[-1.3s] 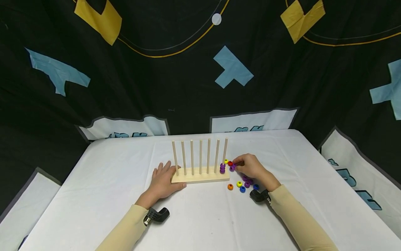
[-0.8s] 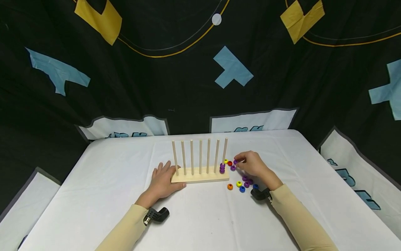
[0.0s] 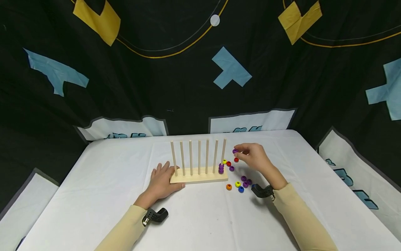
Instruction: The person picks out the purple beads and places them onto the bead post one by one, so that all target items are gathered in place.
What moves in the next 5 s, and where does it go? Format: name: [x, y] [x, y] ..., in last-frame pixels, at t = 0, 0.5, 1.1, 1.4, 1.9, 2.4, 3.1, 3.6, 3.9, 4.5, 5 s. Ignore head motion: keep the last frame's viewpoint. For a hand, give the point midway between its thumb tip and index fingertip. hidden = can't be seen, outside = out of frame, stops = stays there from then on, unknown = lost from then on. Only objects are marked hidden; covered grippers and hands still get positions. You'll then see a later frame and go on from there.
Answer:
purple bead: [235, 151] [234, 146] [234, 140] [230, 136] [227, 135] [224, 137] [225, 138] [221, 163] stops
right hand: [230, 151] [228, 146] [228, 139] [225, 136] [221, 136] [220, 137] [222, 138] [224, 138] [224, 139] [230, 149] [230, 156]

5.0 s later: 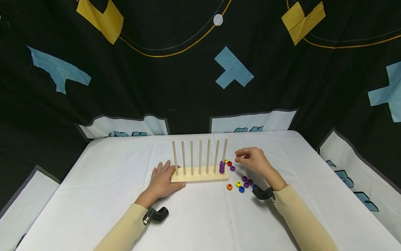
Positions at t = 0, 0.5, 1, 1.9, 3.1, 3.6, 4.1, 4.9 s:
purple bead: [232, 169] [232, 169] [232, 168] [232, 167] [236, 154] [235, 152] [238, 147] [237, 140]
right hand: [231, 156] [229, 163] [228, 166] [227, 168] [230, 154] [230, 152] [232, 147] [231, 140]

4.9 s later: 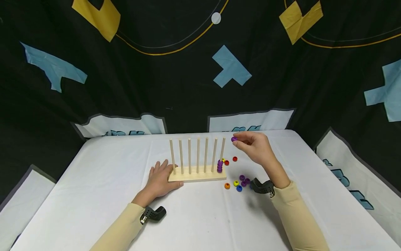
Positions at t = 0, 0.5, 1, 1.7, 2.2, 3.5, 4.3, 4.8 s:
purple bead: [234, 139] [228, 134] [226, 133] [224, 135] [224, 136] [222, 147] [221, 159] [221, 159]
right hand: [229, 139] [223, 134] [221, 134] [219, 135] [219, 136] [219, 137] [222, 139] [232, 149]

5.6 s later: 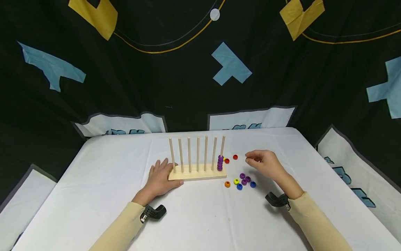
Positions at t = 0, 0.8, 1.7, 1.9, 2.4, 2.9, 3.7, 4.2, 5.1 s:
purple bead: [242, 176] [242, 176] [242, 175] [241, 175] [241, 175] [241, 175] [241, 174] [242, 172] [242, 166]
right hand: [241, 158] [237, 168] [235, 173] [235, 174] [234, 175] [234, 175] [234, 174] [235, 172] [235, 167]

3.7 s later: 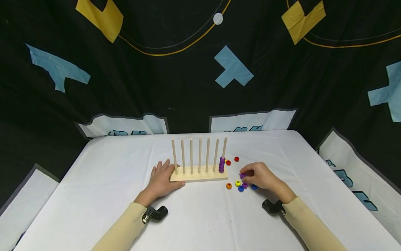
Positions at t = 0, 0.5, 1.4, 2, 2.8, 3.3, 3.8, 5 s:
purple bead: [242, 176] [244, 174] [244, 168] [247, 160] [247, 146] [240, 138] [235, 134] [227, 135]
right hand: [235, 176] [236, 174] [237, 168] [241, 160] [240, 146] [234, 138] [229, 134] [222, 135]

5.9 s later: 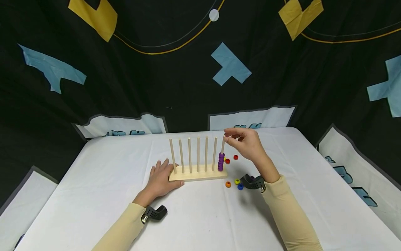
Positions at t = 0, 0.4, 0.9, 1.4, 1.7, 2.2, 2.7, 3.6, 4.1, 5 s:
right hand: [219, 135] [222, 136] [227, 141] [238, 149] [237, 156] [241, 164] [243, 171] [244, 177] stops

